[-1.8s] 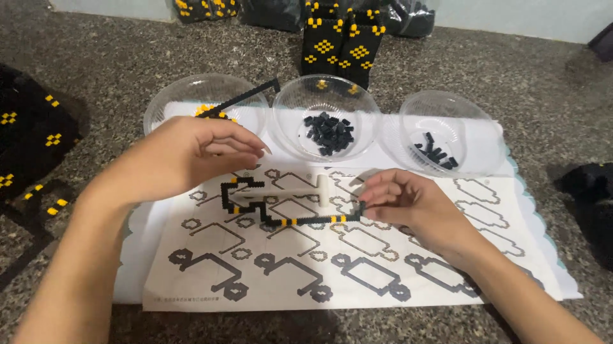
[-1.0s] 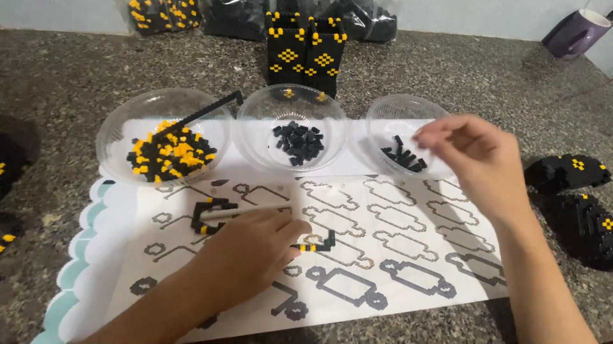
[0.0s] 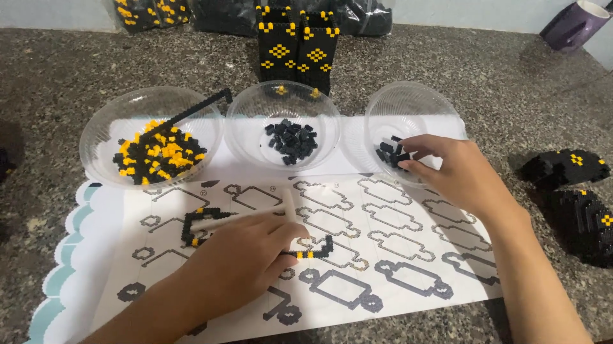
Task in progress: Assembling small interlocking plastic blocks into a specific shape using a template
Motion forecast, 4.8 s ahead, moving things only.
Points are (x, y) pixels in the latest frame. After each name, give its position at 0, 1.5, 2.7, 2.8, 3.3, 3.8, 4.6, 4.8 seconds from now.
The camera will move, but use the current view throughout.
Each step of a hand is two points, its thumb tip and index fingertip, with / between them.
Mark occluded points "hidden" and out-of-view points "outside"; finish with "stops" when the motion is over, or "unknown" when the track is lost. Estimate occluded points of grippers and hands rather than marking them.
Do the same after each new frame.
black and yellow block outline: (290, 254) (251, 265) (251, 265) (251, 265) (251, 265) (286, 258) stops
clear plastic bowl with a few black blocks: (413, 130) (402, 137) (406, 133) (405, 133) (404, 134) (406, 134) (405, 130) (400, 129)
right hand: (405, 165)/(401, 146) (403, 146)/(404, 136) (407, 145)/(406, 136) (408, 145)/(407, 138) (396, 164)/(386, 159) (393, 169)/(385, 159) (397, 175)/(393, 165) (395, 176)/(392, 161)

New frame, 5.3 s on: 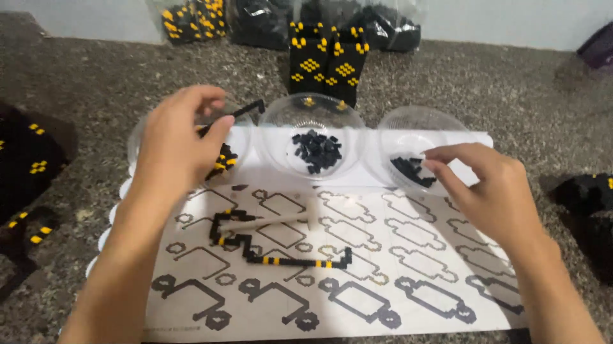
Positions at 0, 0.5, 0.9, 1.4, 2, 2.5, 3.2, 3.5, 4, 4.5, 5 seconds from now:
long L-shaped black block strip: (225, 119) (209, 112) (280, 186) (269, 208) (266, 204) (254, 199) (218, 184) (287, 172) (281, 164) (314, 194) (313, 189)
small black block piece: hidden hidden (401, 183) (394, 194) (391, 188) (418, 164) (330, 161) (330, 168) (336, 145) (353, 191) (359, 186)
left hand: (226, 120)/(225, 99) (307, 112)/(324, 100) (384, 186)/(398, 167) (390, 188)/(387, 195) (386, 179)/(391, 181) (354, 168)/(375, 154) (321, 159)/(323, 143) (318, 164)/(314, 149) (313, 153)/(309, 140) (348, 207)/(337, 180) (339, 192)/(336, 177)
right hand: (429, 166)/(429, 160) (391, 197)/(383, 172) (397, 198)/(381, 220) (390, 204)/(382, 236) (390, 199)/(373, 206) (419, 174)/(404, 186) (338, 177)/(319, 169) (338, 169)/(325, 176) (344, 136)/(340, 157) (365, 191)/(354, 183) (373, 192)/(359, 178)

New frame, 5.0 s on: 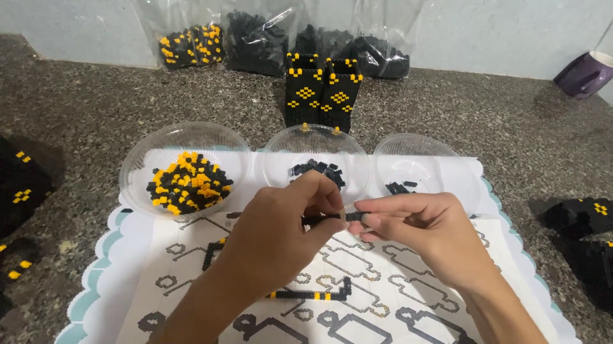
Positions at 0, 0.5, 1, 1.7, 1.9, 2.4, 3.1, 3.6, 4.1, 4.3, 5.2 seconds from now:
black and yellow block outline: (280, 294) (280, 294) (280, 294) (280, 294) (233, 274) (229, 296) (230, 301) (237, 299) (229, 311) (231, 311) (233, 302)
long L-shaped black block strip: (311, 221) (315, 189) (265, 179) (217, 168) stops
small black block piece: (356, 217) (362, 201) (385, 178) (368, 198) (368, 224) (370, 231) (336, 277) (338, 274) (338, 274) (337, 276) (344, 274)
left hand: (337, 224)/(335, 209) (339, 197)/(342, 168) (297, 159)/(312, 172) (319, 250)/(324, 256) (339, 311)/(344, 272) (315, 315)/(322, 296) (327, 320)/(323, 291) (327, 306)/(324, 294) (328, 307)/(322, 281) (335, 304)/(319, 285) (341, 290)/(319, 282)
right hand: (371, 223)/(356, 208) (374, 205)/(360, 197) (395, 180)/(385, 177) (380, 204)/(365, 193) (382, 230)/(366, 222) (385, 236)/(373, 230) (346, 277)/(337, 281) (347, 282)/(339, 272) (348, 281)/(337, 260) (348, 282)/(337, 262) (358, 277)/(347, 259)

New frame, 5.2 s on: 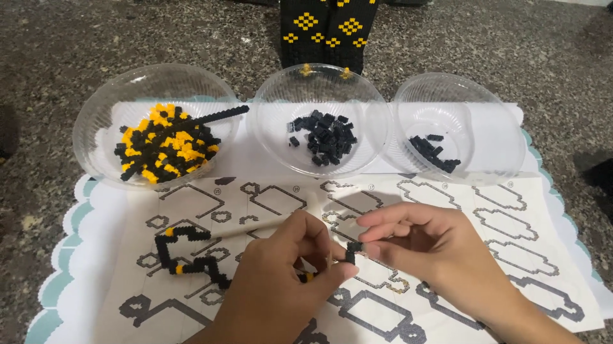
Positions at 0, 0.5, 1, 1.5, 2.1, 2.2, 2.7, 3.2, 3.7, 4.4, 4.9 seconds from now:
black and yellow block outline: (224, 283) (225, 278) (223, 279) (219, 282) (216, 281) (216, 282) (211, 288) (204, 307) (301, 281) (304, 271) (206, 237)
small white plastic mallet: (261, 224) (261, 224) (261, 224) (261, 224) (261, 224) (261, 224) (261, 224) (261, 224) (312, 214) (333, 217) (343, 238)
small black block piece: (355, 247) (354, 247) (354, 249) (354, 252) (353, 257) (354, 258) (356, 266) (354, 262) (350, 256) (342, 252) hidden
left hand: (352, 268)/(325, 259) (352, 269)/(325, 260) (350, 273)/(325, 262) (351, 276)/(320, 260) (349, 278)/(321, 264) (350, 279)/(322, 266) (352, 290)/(319, 273) (344, 289)/(326, 271) (302, 236)/(304, 203) (334, 226)/(331, 223) (337, 245)/(344, 240)
right hand: (371, 250)/(359, 229) (373, 251)/(359, 229) (369, 254)/(360, 230) (369, 255)/(361, 235) (369, 261)/(357, 237) (369, 262)/(358, 238) (370, 268)/(357, 242) (361, 272)/(342, 255) (336, 310)/(335, 286) (354, 317)/(332, 294) (348, 313)/(331, 292)

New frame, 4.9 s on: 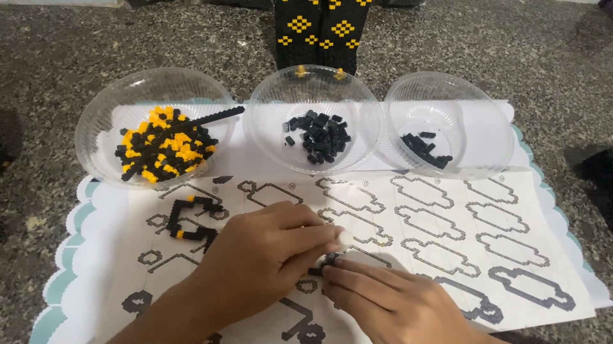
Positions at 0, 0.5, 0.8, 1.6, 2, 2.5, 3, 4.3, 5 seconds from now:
black and yellow block outline: (206, 237) (204, 236) (205, 236) (207, 237) (206, 237) (207, 237) (209, 240) (257, 268) (299, 267)
small white plastic mallet: (339, 237) (335, 249) (339, 244) (342, 239) (338, 243) (340, 232) (336, 237) (305, 225) (305, 225)
small black block piece: hidden hidden hidden hidden hidden hidden hidden (359, 241) (380, 235)
left hand: (332, 243)/(339, 238) (327, 249)/(334, 247) (332, 246)/(341, 243) (336, 247)/(343, 239) (331, 251)/(336, 247) (333, 240)/(340, 233) (328, 244)/(333, 246) (272, 180)/(274, 164) (294, 272)/(310, 254)
right hand: (344, 309)/(328, 289) (346, 310)/(331, 292) (343, 313)/(329, 291) (345, 310)/(331, 290) (346, 311)/(329, 290) (346, 311)/(330, 292) (343, 306)/(326, 287) (357, 256)/(358, 227) (399, 247)/(388, 207)

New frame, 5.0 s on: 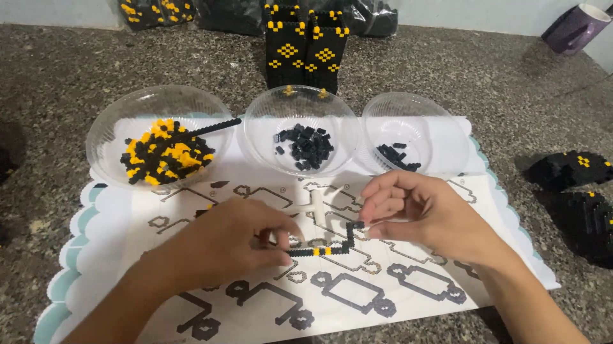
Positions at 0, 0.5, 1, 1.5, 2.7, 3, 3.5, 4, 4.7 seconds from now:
black and yellow block outline: (287, 252) (281, 243) (276, 261) (275, 270) (276, 273) (276, 274) (256, 278) stops
long L-shaped black block strip: (193, 134) (193, 134) (193, 134) (193, 134) (193, 134) (193, 134) (193, 134) (193, 134) (175, 117)
small black block piece: (356, 226) (341, 216) (342, 237) (344, 248) (337, 239) stops
left hand: (283, 260)/(297, 244) (273, 247)/(278, 247) (273, 272)/(279, 255) (267, 276)/(260, 264) (271, 282)/(261, 266) (272, 283)/(262, 268) (278, 220)/(282, 211) (261, 189)/(261, 182) (247, 170)/(244, 155)
right hand: (373, 235)/(363, 201) (392, 180)/(387, 170) (386, 185)/(382, 176) (387, 182)/(383, 176) (387, 184)/(382, 176) (387, 184)/(384, 177) (385, 185)/(382, 179) (359, 150)/(354, 140) (218, 113)/(211, 104)

